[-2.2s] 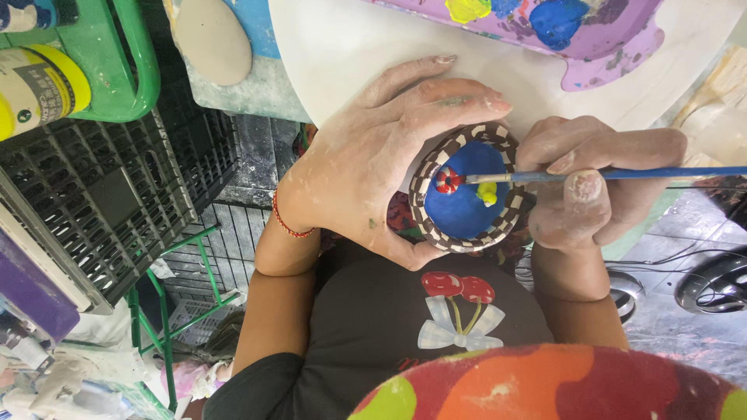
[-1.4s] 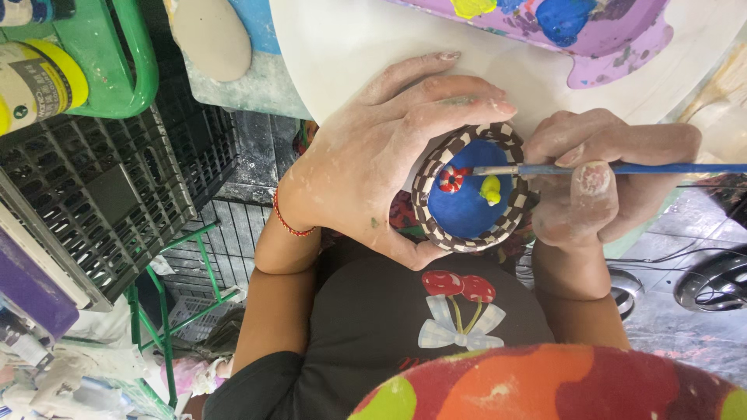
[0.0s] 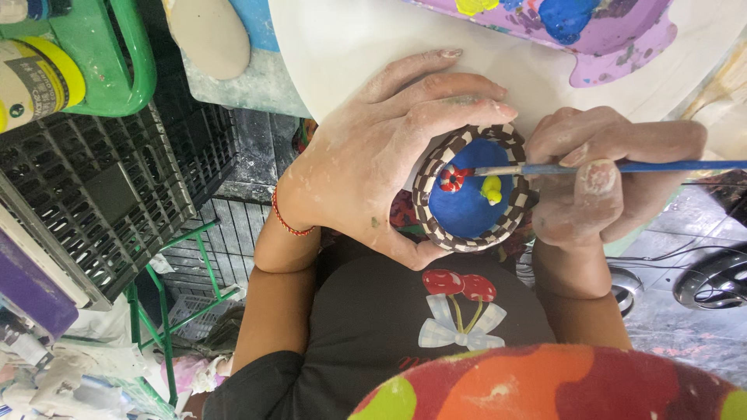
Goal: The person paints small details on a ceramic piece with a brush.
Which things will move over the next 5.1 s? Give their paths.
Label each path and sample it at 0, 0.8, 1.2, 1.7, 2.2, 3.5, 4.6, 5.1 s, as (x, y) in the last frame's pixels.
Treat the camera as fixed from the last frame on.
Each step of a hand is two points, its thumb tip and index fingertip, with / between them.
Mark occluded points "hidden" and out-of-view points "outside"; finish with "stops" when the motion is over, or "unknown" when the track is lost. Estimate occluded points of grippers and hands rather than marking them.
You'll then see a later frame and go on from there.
checkered ceramic bowl with blue interior: (472, 188) (472, 188) (483, 166) (501, 135) stops
blue-handled paintbrush: (616, 167) (616, 164) (634, 184) (552, 254) (534, 248) (542, 251) (560, 255) (578, 268)
left hand: (449, 249)/(501, 106) (452, 248)/(502, 110) (447, 223)/(506, 137) (459, 175)/(489, 174) (459, 179)/(494, 177) (464, 178)/(490, 180) (463, 177)/(484, 185) (462, 178)/(491, 182)
right hand: (598, 172)/(613, 140) (600, 158)/(612, 137) (637, 191)/(684, 148) (533, 246)/(572, 240) (500, 233)/(550, 239) (517, 230)/(564, 245) (532, 233)/(579, 237) (509, 206)/(562, 230)

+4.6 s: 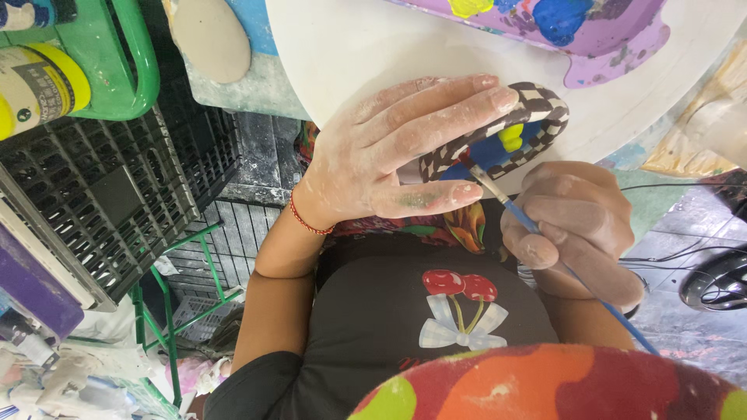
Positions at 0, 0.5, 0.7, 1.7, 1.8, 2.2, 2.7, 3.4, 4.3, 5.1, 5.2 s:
blue-handled paintbrush: (557, 253) (575, 266) (586, 264) (582, 260) (582, 260) (578, 257) (580, 259) (606, 252) (593, 269) stops
left hand: (460, 177)/(479, 184) (458, 177)/(485, 181) (462, 179)/(482, 154) (476, 179)/(489, 122) (470, 179)/(488, 120) (465, 178)/(489, 155) (476, 178)/(493, 130) (460, 209)/(487, 115) (459, 216)/(492, 122) stops
right hand: (528, 231)/(575, 236) (506, 205)/(559, 228) (516, 188)/(563, 213) (513, 180)/(544, 207) (515, 182)/(563, 201) (511, 191)/(549, 203) (508, 190)/(549, 198) (523, 201)/(561, 214) (500, 184)/(546, 214) (505, 194)/(562, 217) (522, 220)/(547, 222)

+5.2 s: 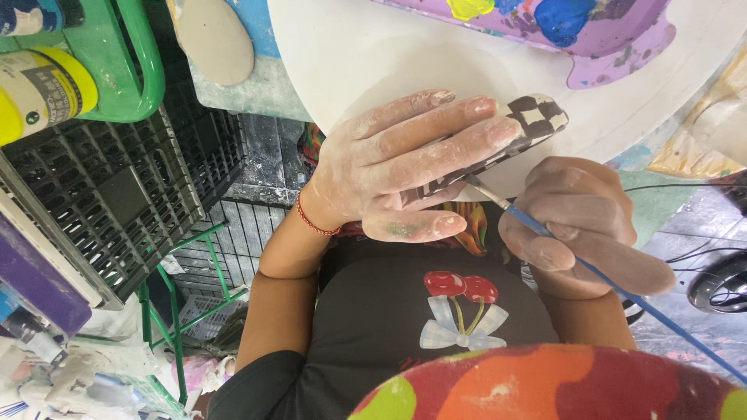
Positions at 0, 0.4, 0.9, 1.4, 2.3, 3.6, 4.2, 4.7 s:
checkered ceramic bowl with blue interior: (500, 148) (500, 146) (484, 165) (489, 156) (490, 167) (502, 159) stops
blue-handled paintbrush: (600, 273) (601, 273) (644, 199) (661, 184) (732, 96) (631, 265) (622, 263) (625, 269)
left hand: (459, 221)/(495, 125) (462, 217)/(493, 125) (459, 222)/(478, 150) (444, 208)/(503, 123) (464, 210)/(505, 126) (454, 211)/(449, 205) (467, 191)/(490, 144) (473, 201)/(502, 119)
right hand: (525, 221)/(551, 223) (525, 220)/(547, 220) (605, 184)/(649, 177) (609, 185)/(704, 179) (691, 56)/(715, 45) (595, 205)/(613, 205) (565, 192)/(612, 207) (576, 212)/(623, 216)

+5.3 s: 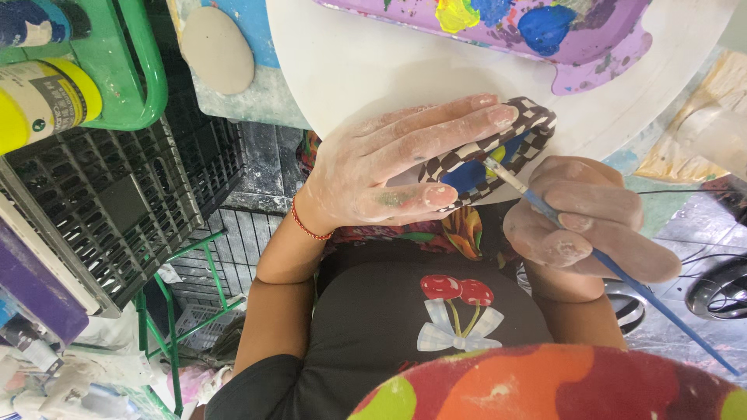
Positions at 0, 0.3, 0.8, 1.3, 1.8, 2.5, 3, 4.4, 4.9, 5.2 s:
blue-handled paintbrush: (605, 260) (604, 263) (605, 261) (623, 264) (619, 249) (626, 245) (614, 248) (608, 248) (613, 243) (604, 252)
left hand: (451, 191)/(464, 187) (449, 189)/(461, 188) (448, 189)/(447, 200) (454, 197)/(486, 124) (447, 206)/(467, 151) (446, 195)/(481, 127) (449, 194)/(475, 135) (444, 200)/(473, 124) (442, 198)/(468, 126) (444, 217)/(426, 178)
right hand: (552, 194)/(584, 216) (563, 203)/(600, 216) (557, 195)/(581, 222) (599, 189)/(613, 226) (550, 169)/(565, 208) (593, 183)/(591, 214) (570, 172)/(584, 226) (564, 178)/(573, 218) (585, 181)/(587, 213) (560, 191)/(597, 211)

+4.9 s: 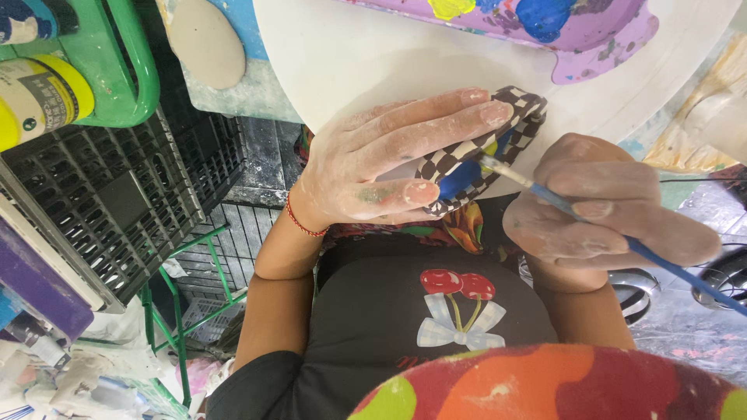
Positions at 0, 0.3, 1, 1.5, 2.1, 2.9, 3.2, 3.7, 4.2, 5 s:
checkered ceramic bowl with blue interior: (482, 150) (479, 145) (482, 145) (484, 145) (477, 175) (466, 187) stops
blue-handled paintbrush: (623, 239) (614, 249) (598, 250) (608, 240) (634, 185) (622, 156) (617, 148) stops
left hand: (442, 194)/(468, 118) (445, 214)/(419, 177) (445, 214)/(425, 171) (443, 209)/(431, 168) (448, 232)/(475, 129) (440, 242)/(467, 112) (443, 242)/(471, 109) (440, 242)/(467, 114) stops
right hand: (594, 174)/(596, 208) (568, 186)/(606, 206) (551, 198)/(593, 191) (552, 194)/(587, 190) (669, 194)/(666, 161) (619, 154)/(612, 136) (620, 150)/(607, 135) (619, 138)/(603, 132) (631, 146)/(604, 134) (632, 151)/(602, 140)

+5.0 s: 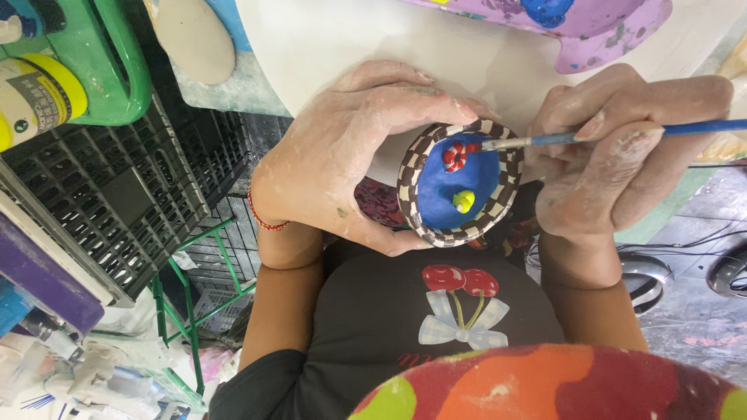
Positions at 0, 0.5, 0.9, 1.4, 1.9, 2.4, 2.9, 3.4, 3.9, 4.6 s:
checkered ceramic bowl with blue interior: (459, 182) (459, 182) (459, 182) (458, 181) (458, 181) (457, 182) (457, 182) (458, 182) (471, 167) (480, 136)
blue-handled paintbrush: (621, 133) (616, 134) (613, 137) (610, 135) (614, 144) (610, 162) (610, 165) (615, 163) (669, 165) (687, 164)
left hand: (430, 238)/(463, 105) (427, 238)/(457, 115) (431, 239)/(457, 116) (429, 237)/(455, 115) (429, 240)/(451, 119) (430, 237)/(459, 115) (430, 240)/(453, 118) (432, 237)/(451, 120) (439, 223)/(466, 133) (454, 189)/(487, 98)
right hand: (637, 140)/(606, 128) (620, 138)/(605, 122) (623, 147)/(604, 124) (626, 146)/(607, 124) (630, 153)/(603, 131) (601, 169)/(609, 137) (600, 174)/(608, 147) (615, 175)/(616, 142) (662, 171)/outside (638, 163)/(731, 177)

